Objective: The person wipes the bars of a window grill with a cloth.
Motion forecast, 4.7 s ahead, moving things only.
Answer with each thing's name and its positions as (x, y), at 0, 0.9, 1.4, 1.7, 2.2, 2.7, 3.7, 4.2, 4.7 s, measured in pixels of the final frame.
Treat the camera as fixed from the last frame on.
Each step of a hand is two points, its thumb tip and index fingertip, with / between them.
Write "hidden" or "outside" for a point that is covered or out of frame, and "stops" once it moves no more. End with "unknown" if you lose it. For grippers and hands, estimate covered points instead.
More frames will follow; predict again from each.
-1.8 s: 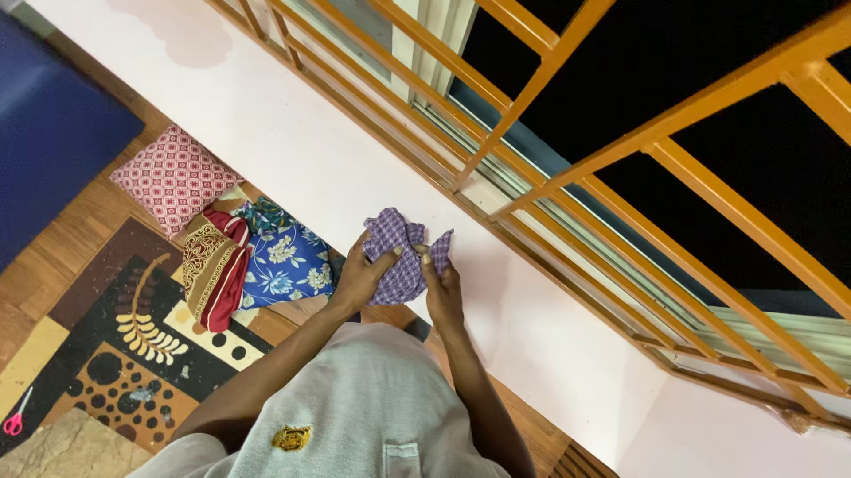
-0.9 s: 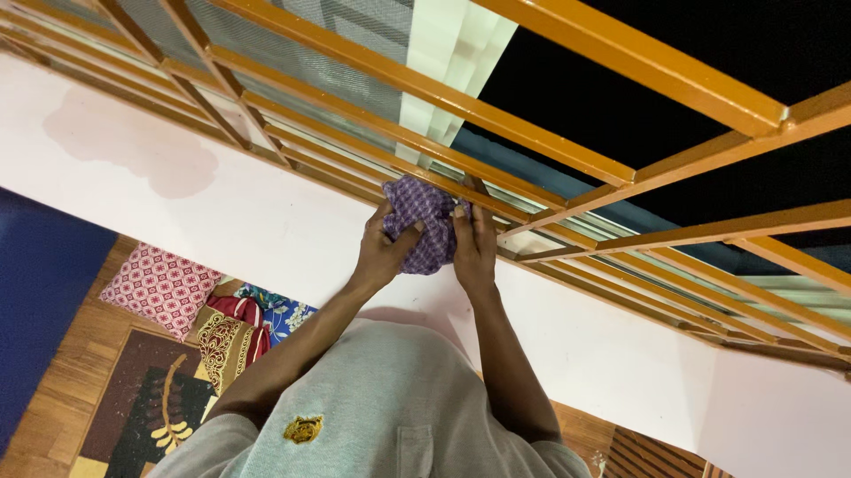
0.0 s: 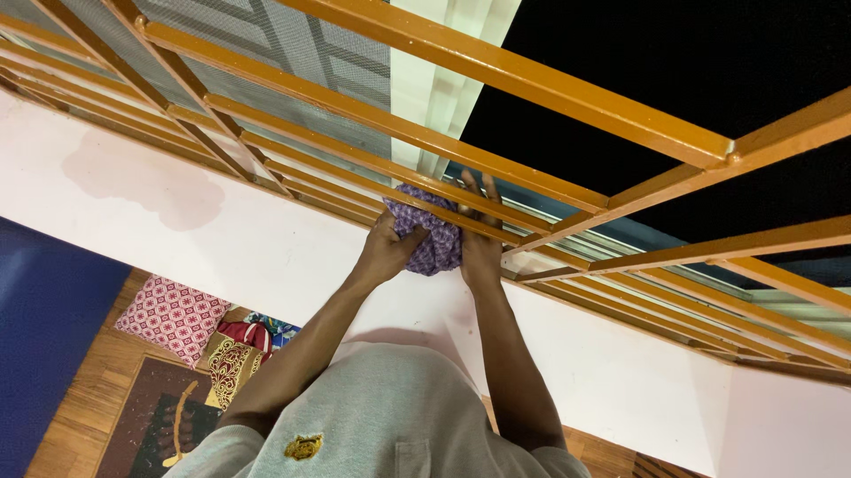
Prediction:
purple checked cloth: (428, 230) (423, 216) (425, 217) (424, 214) (424, 212) (431, 209) (435, 210) (442, 207) (447, 210)
white-framed sliding glass window pane: (459, 93) (459, 93) (482, 37) (495, 34) (508, 35) (511, 25) (540, 36) (550, 44) (562, 41)
left hand: (427, 227)/(424, 209) (427, 207)/(425, 192) (424, 208)/(421, 197) (423, 209)/(420, 198) (421, 208)/(420, 196) (428, 211)/(423, 198) (428, 211)/(422, 203) (443, 211)/(437, 199) (450, 217)/(451, 206)
right hand: (465, 208)/(483, 177) (451, 151)/(458, 130) (444, 131)/(440, 125) (449, 133)/(451, 123) (460, 139)/(469, 131) (455, 127)/(452, 118) (500, 149)/(517, 144) (488, 155)/(512, 152) (477, 204)/(494, 179)

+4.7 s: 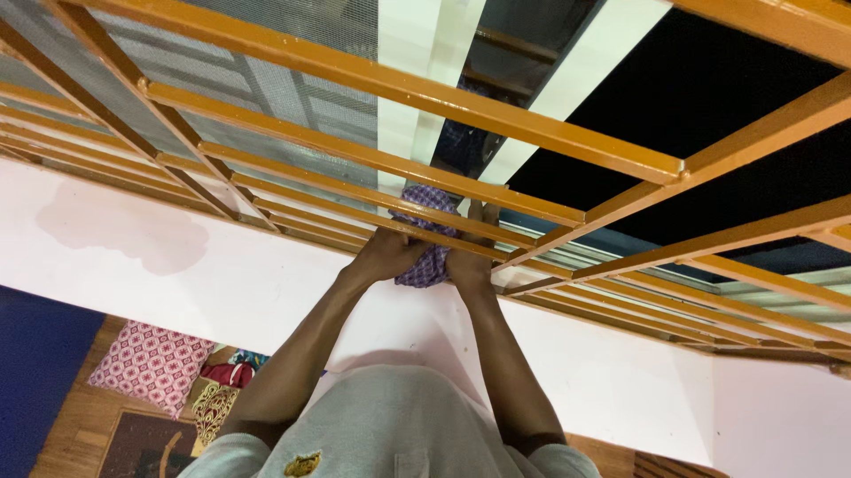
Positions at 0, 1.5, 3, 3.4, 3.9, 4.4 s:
purple checked cloth: (427, 235) (474, 189) (426, 236) (424, 270) (439, 264) (426, 253)
white-framed sliding glass window pane: (521, 69) (521, 87) (515, 130) stops
left hand: (430, 242)/(431, 231) (458, 206)/(446, 177) (393, 271)/(408, 253) (427, 314)/(417, 269) (452, 316)/(455, 294) (447, 280)/(448, 261)
right hand: (456, 227)/(470, 202) (429, 247)/(466, 219) (415, 300)/(440, 271) (427, 308)/(455, 275) (453, 318)/(460, 272) (461, 358)/(462, 275)

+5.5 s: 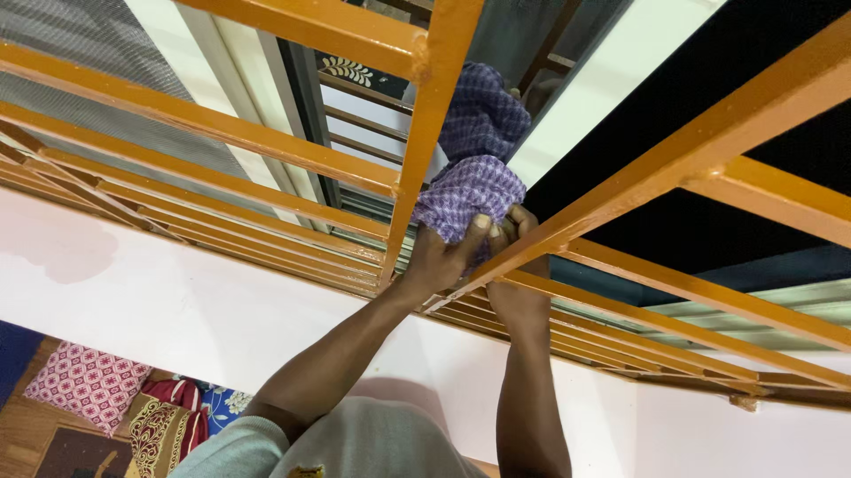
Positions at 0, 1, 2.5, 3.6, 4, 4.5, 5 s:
purple checked cloth: (469, 195) (537, 195) (437, 216) (452, 322) (473, 351) (465, 412) (484, 424)
white-framed sliding glass window pane: (459, 93) (491, 105) (473, 214) stops
left hand: (484, 223)/(488, 222) (552, 238)/(558, 229) (446, 248)/(457, 239) (450, 330)/(457, 329) (469, 353)/(451, 305) (458, 423)/(461, 379) (472, 457)/(479, 389)
right hand: (493, 229)/(506, 209) (533, 247)/(576, 227) (474, 251)/(477, 236) (459, 351)/(476, 332) (477, 366)/(493, 348) (466, 433)/(498, 407) (496, 460)/(518, 421)

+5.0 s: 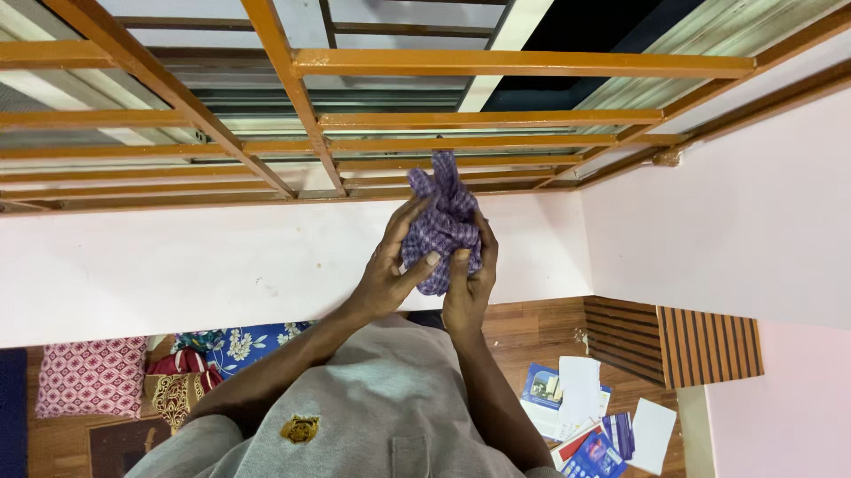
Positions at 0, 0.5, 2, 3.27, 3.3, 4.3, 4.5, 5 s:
purple checked cloth: (441, 228) (415, 138) (470, 106) (483, 131) (484, 130) (520, 35) (541, 28) (544, 52)
white-framed sliding glass window pane: (352, 37) (352, 37) outside outside outside outside outside outside
left hand: (439, 258)/(425, 199) (412, 159)/(391, 120) (488, 53)/(484, 33) (521, 71)/(529, 56) (522, 71)/(530, 56) (520, 74)/(499, 17) (536, 52)/(529, 4) (548, 43)/(541, 46)
right hand: (461, 252)/(474, 217) (422, 151)/(432, 114) (484, 59)/(502, 36) (502, 114)/(507, 102) (501, 114)/(507, 102) (513, 73)/(544, 31) (537, 43)/(575, 5) (538, 63)/(567, 40)

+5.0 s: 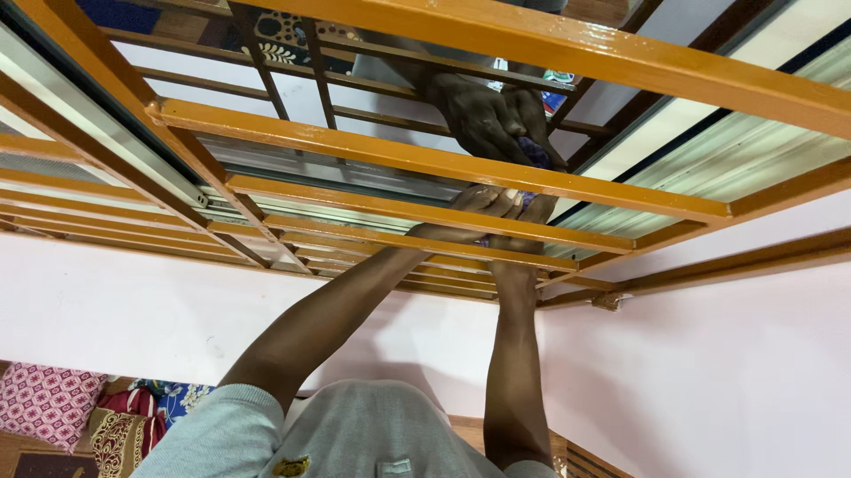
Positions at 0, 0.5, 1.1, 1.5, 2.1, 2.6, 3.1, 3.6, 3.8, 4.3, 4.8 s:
purple checked cloth: (512, 206) (515, 217) (528, 205) (537, 197) (555, 190) (481, 210) (448, 227) (297, 300) (269, 314) (386, 259) (421, 137)
left hand: (516, 201)/(512, 198) (536, 209)/(533, 204) (546, 216)/(544, 209) (538, 211)/(536, 203) (521, 225)/(521, 213) (466, 251)/(467, 226) (418, 299)/(410, 249) (300, 348)/(281, 316) (275, 361)/(248, 332) (380, 366)/(361, 276) (409, 236)/(415, 168)
right hand: (504, 217)/(534, 200) (518, 216)/(560, 195) (534, 206)/(568, 188) (531, 204)/(545, 192) (519, 210)/(559, 189) (471, 241)/(491, 203) (445, 278)/(442, 271) (310, 375)/(324, 340) (288, 356)/(294, 344) (416, 290)/(415, 277) (443, 179)/(448, 150)

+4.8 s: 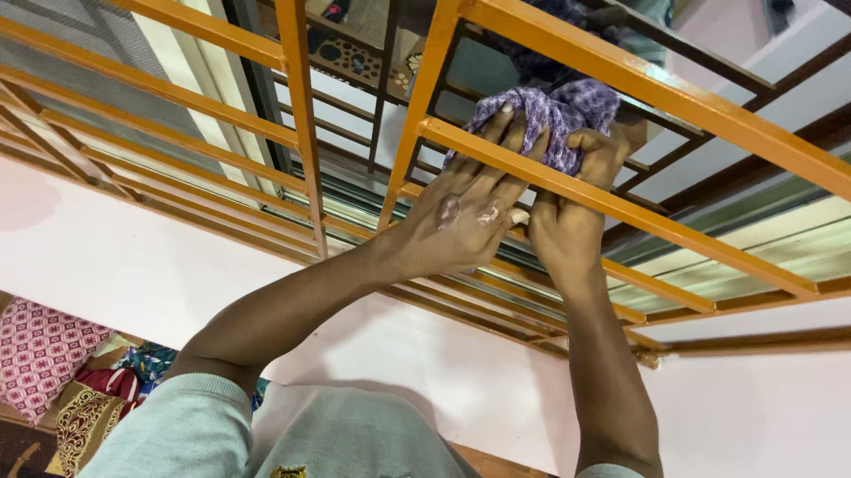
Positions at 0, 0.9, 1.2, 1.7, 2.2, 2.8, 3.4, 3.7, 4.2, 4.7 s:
purple checked cloth: (545, 125) (608, 50) (553, 36) (512, 19) (577, 53) (532, 16) (713, 88) (650, 92) (659, 118) (649, 106)
left hand: (511, 212)/(538, 149) (512, 126)/(530, 59) (491, 156)/(502, 101) (542, 140)/(500, 35) (565, 144)/(603, 79) (484, 74)/outside (682, 189)/(752, 128) (598, 182)/(663, 124) (605, 178)/(675, 134) (601, 165)/(685, 120)
right hand: (550, 167)/(566, 140) (518, 129)/(561, 59) (483, 133)/(500, 67) (511, 114)/(534, 64) (589, 153)/(620, 94) (531, 66)/(528, 21) (703, 164)/(756, 129) (670, 163)/(719, 116) (686, 171)/(726, 119) (683, 162)/(740, 103)

